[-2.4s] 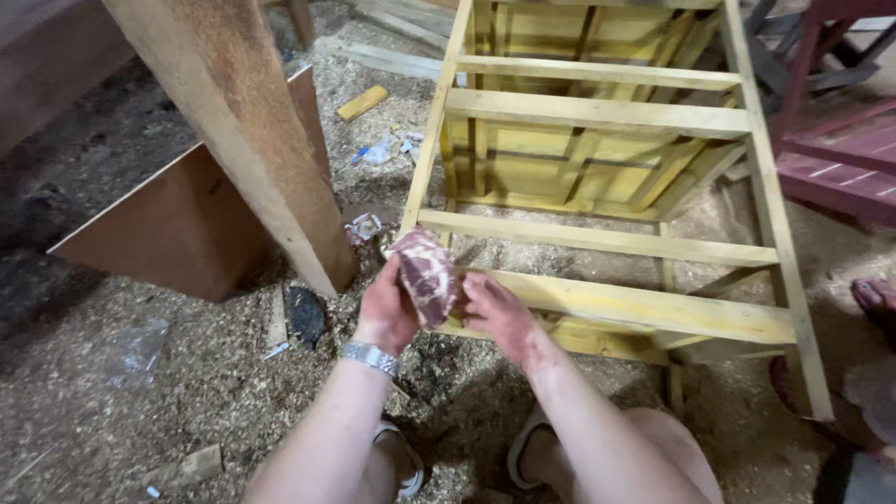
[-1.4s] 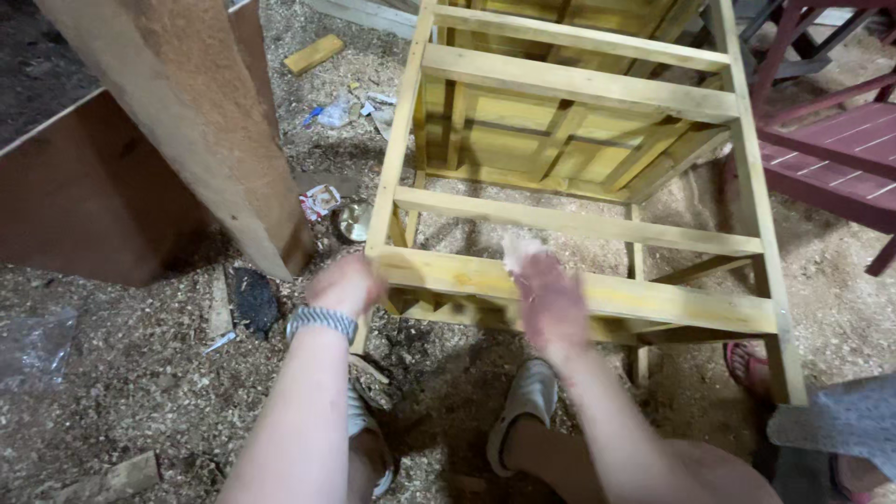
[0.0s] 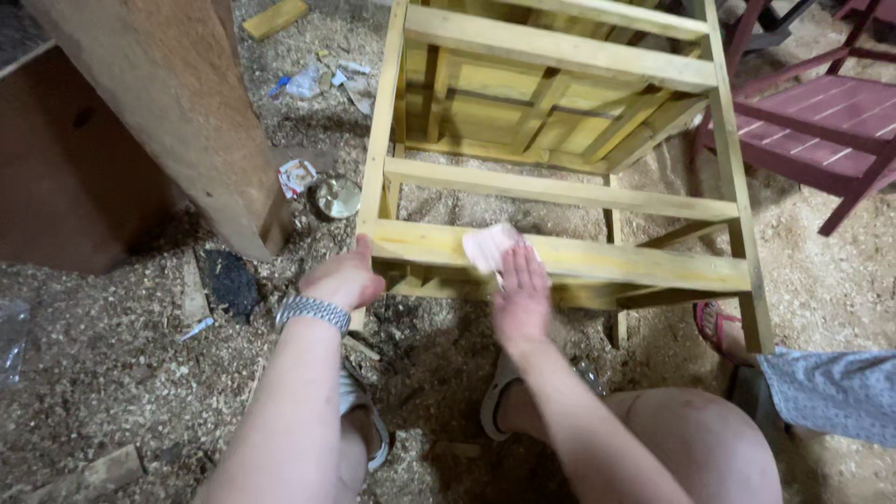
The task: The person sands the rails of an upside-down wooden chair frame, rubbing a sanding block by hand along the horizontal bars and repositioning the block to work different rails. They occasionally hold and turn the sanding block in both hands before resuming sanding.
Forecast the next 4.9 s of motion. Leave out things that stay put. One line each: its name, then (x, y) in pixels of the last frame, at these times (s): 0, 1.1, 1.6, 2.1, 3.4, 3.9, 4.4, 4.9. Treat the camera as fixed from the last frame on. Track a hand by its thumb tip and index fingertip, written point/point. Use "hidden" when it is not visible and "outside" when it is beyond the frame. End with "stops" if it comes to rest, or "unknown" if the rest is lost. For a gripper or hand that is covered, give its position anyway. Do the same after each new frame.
worn maroon and white sandpaper: (496, 252) (455, 252) (533, 262) (656, 276) (569, 251) (559, 236) (552, 246) (570, 250)
left hand: (369, 284)/(354, 232) (399, 268)/(370, 224) (444, 295)/(434, 239) (485, 295)/(475, 236) (561, 245)/(561, 244) (553, 233)/(554, 229) (566, 251)/(553, 232) (558, 247)/(545, 244)
right hand: (497, 280)/(495, 239) (461, 292)/(437, 256) (525, 290)/(522, 250) (641, 298)/(639, 259) (601, 252)/(589, 232) (595, 250)/(611, 221) (557, 272)/(537, 267) (579, 256)/(575, 231)

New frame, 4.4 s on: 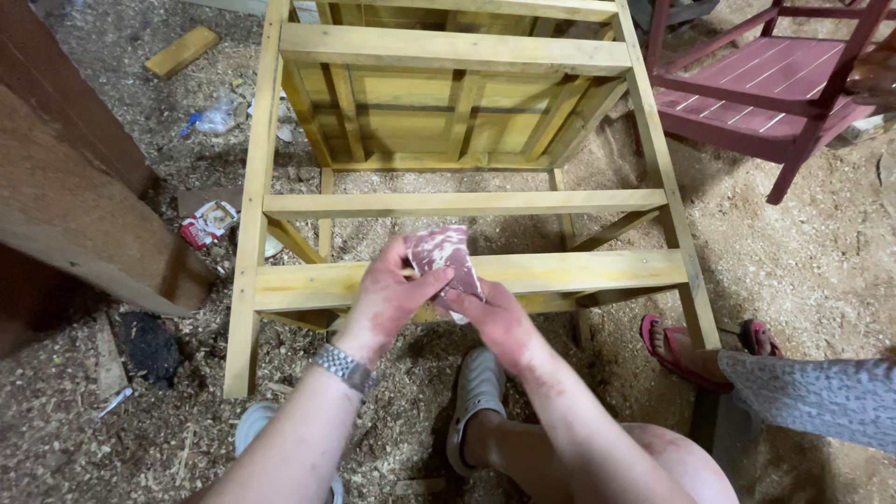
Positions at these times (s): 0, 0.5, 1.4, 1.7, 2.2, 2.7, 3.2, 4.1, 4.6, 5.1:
worn maroon and white sandpaper: (442, 266) (466, 267) (413, 282) (532, 266) (438, 269) (564, 264) (509, 265) (525, 281) (647, 262) (648, 261)
left hand: (451, 272)/(441, 251) (449, 266)/(441, 262) (383, 291)/(382, 246) (391, 310)/(380, 255) (390, 311)/(380, 262) (392, 312)/(385, 255) (391, 313)/(390, 254) (394, 311)/(384, 253) (426, 317)/(384, 255) (428, 299)/(394, 252)
right hand: (451, 294)/(438, 289) (472, 274)/(473, 243) (415, 295)/(406, 269) (518, 286)/(518, 271) (425, 303)/(436, 253) (564, 282)/(548, 256) (513, 264)/(509, 264) (492, 287)/(519, 250) (624, 263)/(636, 238) (623, 269)/(625, 249)

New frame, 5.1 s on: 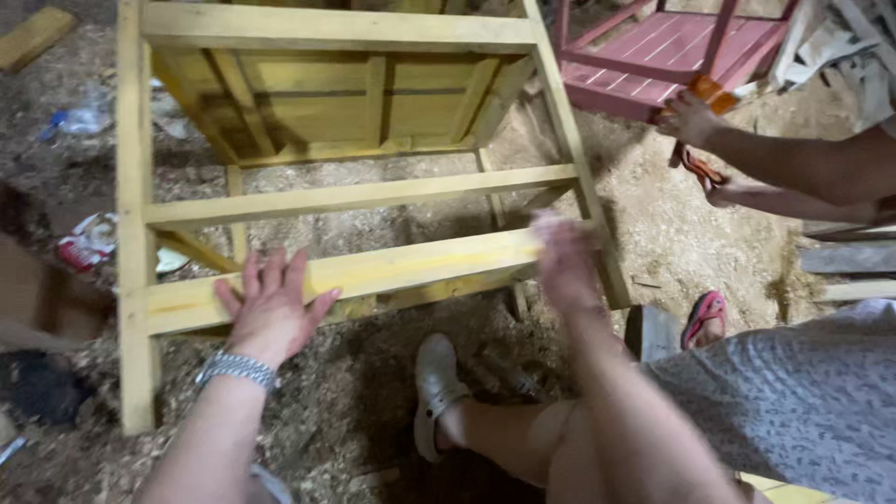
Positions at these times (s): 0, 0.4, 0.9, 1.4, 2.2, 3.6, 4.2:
worn maroon and white sandpaper: (554, 230) (342, 268) (372, 251) (376, 252) (193, 274) (174, 246) (151, 266)
left hand: (341, 291)/(303, 246) (312, 322)/(289, 238) (164, 323)/(162, 308) (158, 327)/(157, 289) (139, 320)/(142, 312) (175, 261)/(178, 259) (125, 311)/(145, 310)
right hand: (532, 239)/(534, 220) (341, 311)/(351, 262) (336, 278)/(355, 231) (338, 277)/(364, 230) (167, 326)/(189, 268) (150, 295)/(142, 243) (170, 298)/(155, 255)

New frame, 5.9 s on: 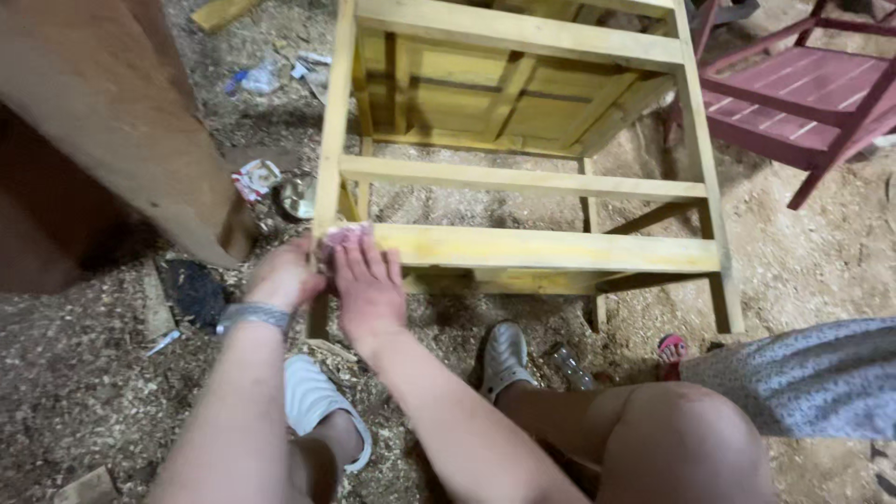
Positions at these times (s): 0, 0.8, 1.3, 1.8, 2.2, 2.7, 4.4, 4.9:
worn maroon and white sandpaper: (346, 241) (516, 247) (471, 245) (559, 241) (695, 255) (669, 256) (626, 238) (503, 231)
left hand: (324, 275)/(324, 238) (428, 222)/(414, 183) (453, 238)/(433, 218) (452, 237)/(436, 248) (492, 249)/(448, 216) (479, 235)/(454, 222) (475, 229)/(452, 237) (482, 221)/(465, 217)
right hand: (380, 285)/(346, 237) (525, 272)/(516, 248) (452, 294)/(457, 257) (545, 259)/(561, 238) (674, 272)/(689, 240) (656, 281)/(663, 248) (628, 263)/(609, 262) (507, 275)/(499, 233)

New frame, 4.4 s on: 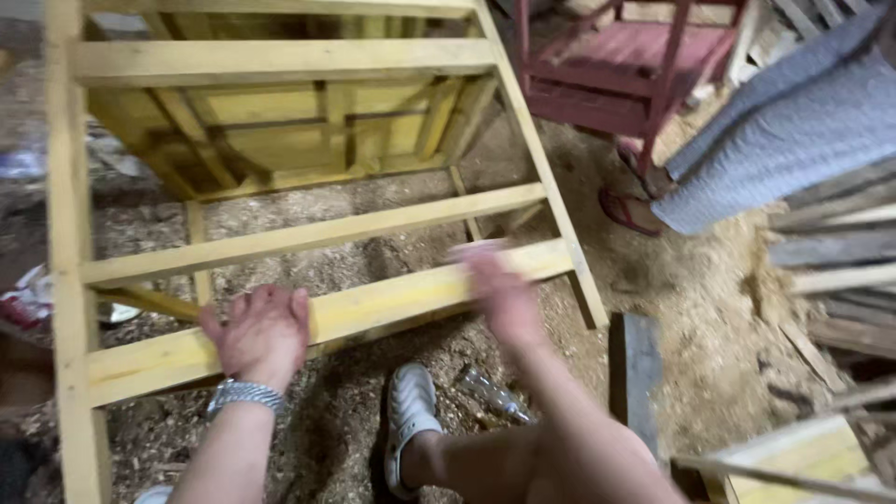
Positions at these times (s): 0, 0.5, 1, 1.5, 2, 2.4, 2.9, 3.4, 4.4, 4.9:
worn maroon and white sandpaper: (479, 255) (344, 286) (405, 263) (506, 252) (370, 208) (478, 197) (380, 221) (388, 222) (473, 195) (516, 189)
left hand: (300, 299)/(285, 310) (311, 285)/(296, 282) (308, 284)/(300, 294) (306, 289)/(303, 296) (296, 273)/(268, 252) (296, 283)/(258, 235) stops
right hand: (484, 282)/(472, 282) (361, 333)/(340, 289) (397, 301)/(402, 258) (497, 265)/(502, 246) (376, 228)/(362, 218) (467, 230)/(471, 187) (409, 251)/(370, 200) (399, 253)/(380, 207) (455, 216)/(463, 184) (505, 187)/(495, 207)

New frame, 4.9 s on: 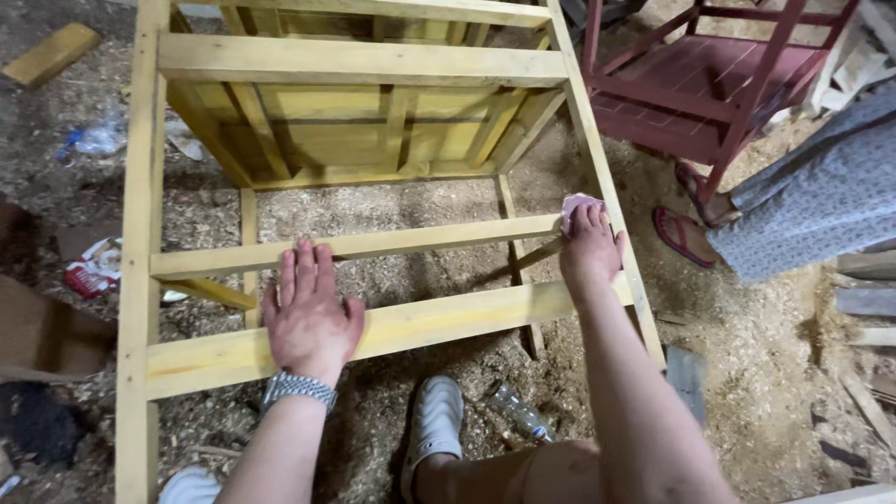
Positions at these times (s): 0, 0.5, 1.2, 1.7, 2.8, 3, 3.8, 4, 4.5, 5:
worn maroon and white sandpaper: (582, 211) (555, 218) (477, 226) (296, 241) (194, 248) (184, 251) (312, 235) (180, 244) (251, 244) (326, 240)
left hand: (350, 296)/(317, 242) (343, 299)/(313, 248) (286, 327)/(229, 270) (277, 353)/(229, 285) (194, 308)/(128, 265) (180, 302)/(127, 263) (169, 305)/(132, 270) (170, 299)/(125, 261) (150, 297)/(123, 265) (187, 290)/(138, 258)
right hand: (572, 209)/(556, 228) (550, 235)/(540, 235) (483, 257)/(459, 208) (334, 278)/(305, 236) (211, 275)/(181, 220) (201, 291)/(189, 248) (319, 265)/(301, 221) (201, 287)/(191, 229) (259, 281)/(230, 242) (349, 266)/(325, 233)

